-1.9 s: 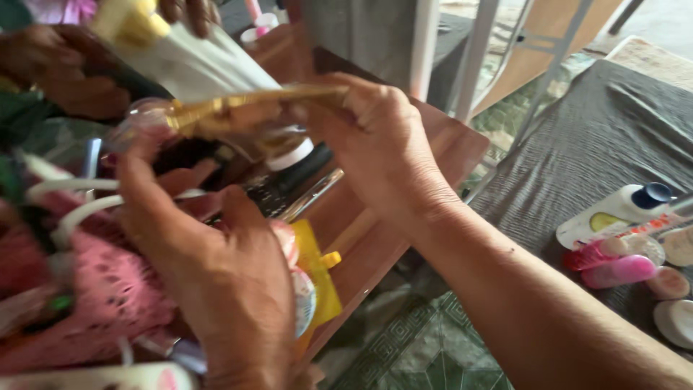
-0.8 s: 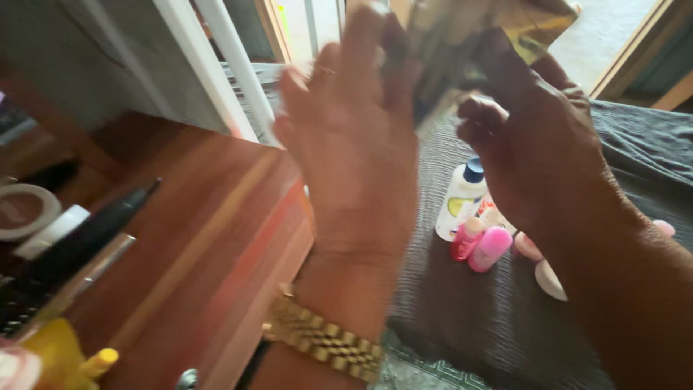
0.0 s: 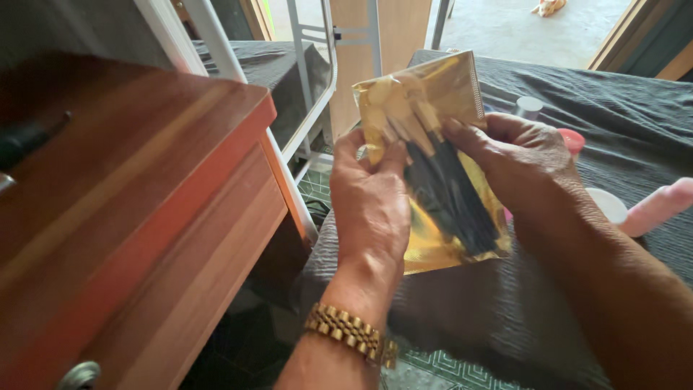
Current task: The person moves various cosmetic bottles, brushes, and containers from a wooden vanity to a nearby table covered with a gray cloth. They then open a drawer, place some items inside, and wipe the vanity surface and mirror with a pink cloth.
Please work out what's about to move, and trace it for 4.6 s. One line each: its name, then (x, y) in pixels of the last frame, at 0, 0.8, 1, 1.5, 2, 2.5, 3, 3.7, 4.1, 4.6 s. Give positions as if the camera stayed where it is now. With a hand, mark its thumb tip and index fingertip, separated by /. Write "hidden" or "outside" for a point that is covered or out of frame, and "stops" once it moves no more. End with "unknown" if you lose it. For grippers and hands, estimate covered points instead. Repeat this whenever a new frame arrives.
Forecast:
gold packet of makeup brushes: (435, 168) (418, 179) (421, 187) (484, 196) (670, 239) outside (673, 273) (683, 293) stops
left hand: (404, 142)/(387, 133) (400, 204)/(389, 175) (401, 202)/(394, 172) (453, 214)/(442, 188) (562, 264)/(554, 220) (632, 329)/(627, 264) (607, 317)/(599, 257) (111, 367)/(133, 234) unknown
right hand: (450, 126)/(442, 137) (435, 174)/(431, 155) (435, 191)/(425, 162) (504, 209)/(485, 181) (683, 260)/(656, 233) (691, 288)/outside (646, 269)/(657, 275) (367, 224)/(365, 168) unknown

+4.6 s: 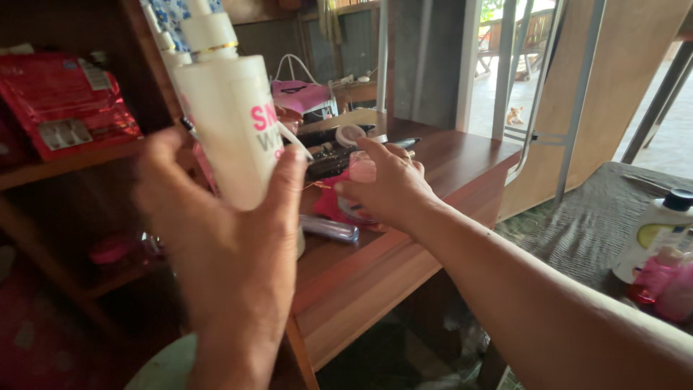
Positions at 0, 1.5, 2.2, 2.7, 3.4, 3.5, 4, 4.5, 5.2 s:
large white pump bottle: (236, 141) (665, 133) outside outside outside outside outside stops
small round pink jar: (363, 169) (662, 191) outside outside outside outside outside stops
left hand: (296, 157)/(179, 133) (691, 200)/(612, 162) outside/(692, 281) outside/(683, 278) outside/(658, 274) outside/(667, 285) (691, 258)/(640, 210) (516, 185)/(477, 138) (291, 171)/(171, 154)
right hand: (336, 189)/(356, 138) (657, 191)/(677, 165) outside outside outside outside outside (554, 199)/(575, 156) (299, 246)/(295, 202)

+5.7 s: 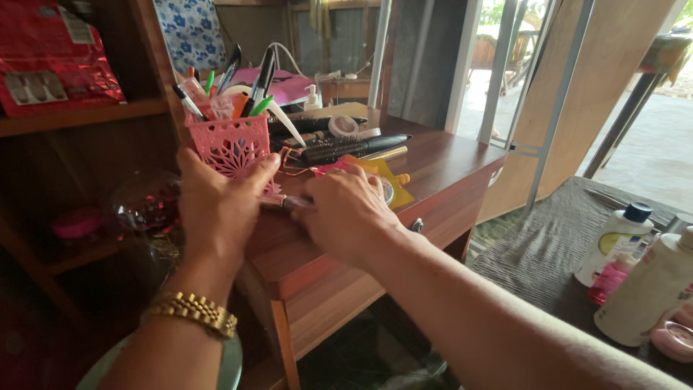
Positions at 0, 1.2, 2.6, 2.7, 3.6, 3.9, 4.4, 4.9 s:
pink lattice basket of pens: (231, 143) (262, 151) outside outside outside outside outside outside
lavender cosmetic tube: (288, 202) (418, 177) outside outside outside outside outside outside
left hand: (273, 154)/(216, 143) (294, 152)/(241, 98) outside outside outside outside outside/(665, 332) outside/(684, 205)
right hand: (295, 215)/(312, 209) (414, 168)/(394, 175) outside outside outside outside outside outside

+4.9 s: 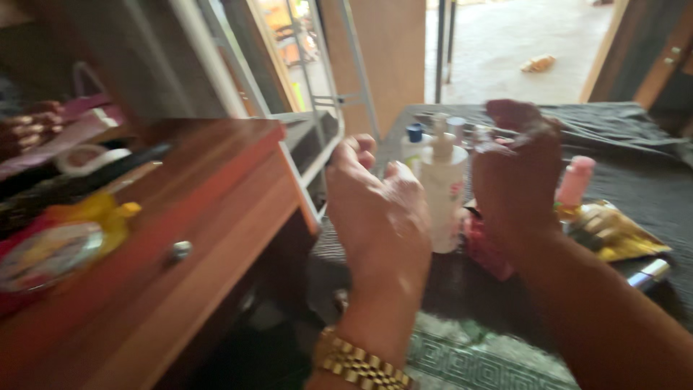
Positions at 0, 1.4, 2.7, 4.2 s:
black round hairbrush: (70, 186) (87, 182) (57, 191) (435, 93)
round patterned compact with yellow and pink sachets: (52, 255) (74, 239) (105, 227) (540, 134)
left hand: (392, 161)/(366, 136) (69, 202)/(9, 192) outside (400, 124)/(377, 116)
right hand: (485, 135)/(493, 109) (50, 261)/(125, 206) (122, 198)/(124, 183) (592, 133)/(564, 127)

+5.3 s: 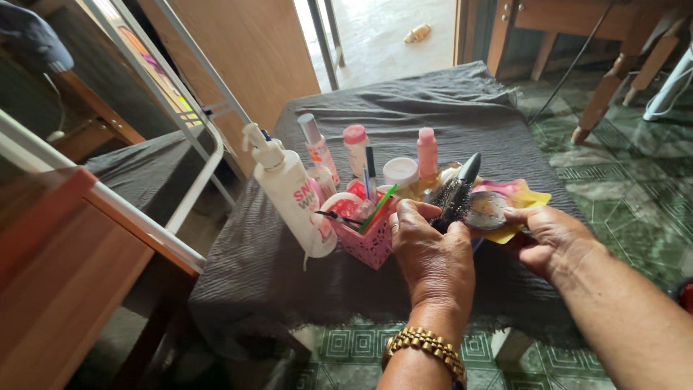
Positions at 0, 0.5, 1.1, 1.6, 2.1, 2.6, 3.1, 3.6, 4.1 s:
black round hairbrush: (455, 195) (436, 206) (429, 209) stops
round patterned compact with yellow and pink sachets: (489, 210) (480, 213) (468, 207) stops
left hand: (457, 223)/(430, 212) (445, 238)/(415, 234) (439, 248)/(391, 216) (396, 252)/(383, 231) (56, 260)/(41, 221) outside outside outside outside
right hand: (504, 206)/(500, 193) (495, 207)/(506, 204) (496, 224)/(523, 203) (453, 195)/(479, 169) (164, 189)/(163, 163) outside outside outside outside

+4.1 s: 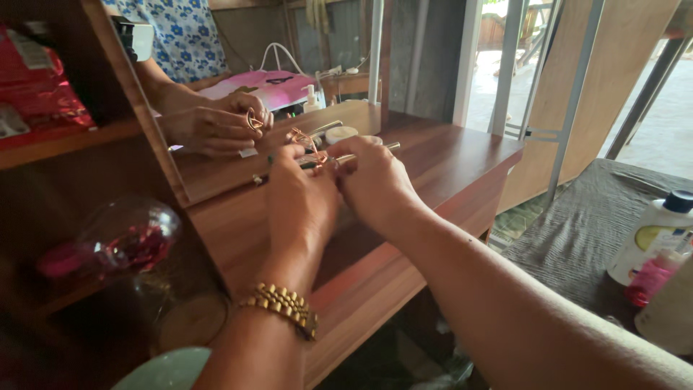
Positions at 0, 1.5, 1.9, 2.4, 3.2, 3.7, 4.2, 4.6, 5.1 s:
rose gold eyelash curler: (309, 148) (319, 152) (339, 148) (592, 176) (555, 279) (562, 286) (564, 280) (561, 279) (586, 284)
small green glass bottle: hidden (337, 168) (354, 157) (607, 155) (580, 277) (583, 291) (580, 284) (576, 279) hidden
slim metallic makeup pencil: (363, 154) (358, 174) (392, 175) (617, 178) (587, 274) (586, 289) (599, 288) hidden hidden
left hand: (329, 165)/(307, 155) (322, 158)/(298, 158) (355, 170)/(329, 177) (598, 165)/(595, 171) (578, 291)/(562, 295) (582, 304)/(558, 300) (572, 284)/(554, 293) (547, 288)/(546, 285) (569, 233)/(559, 220)
right hand: (333, 173)/(332, 154) (364, 182)/(359, 170) (408, 180)/(390, 165) (622, 173)/(627, 160) (579, 291)/(581, 272) (583, 306)/(580, 296) (592, 294)/(583, 284) (584, 283)/(579, 273) (585, 226)/(569, 215)

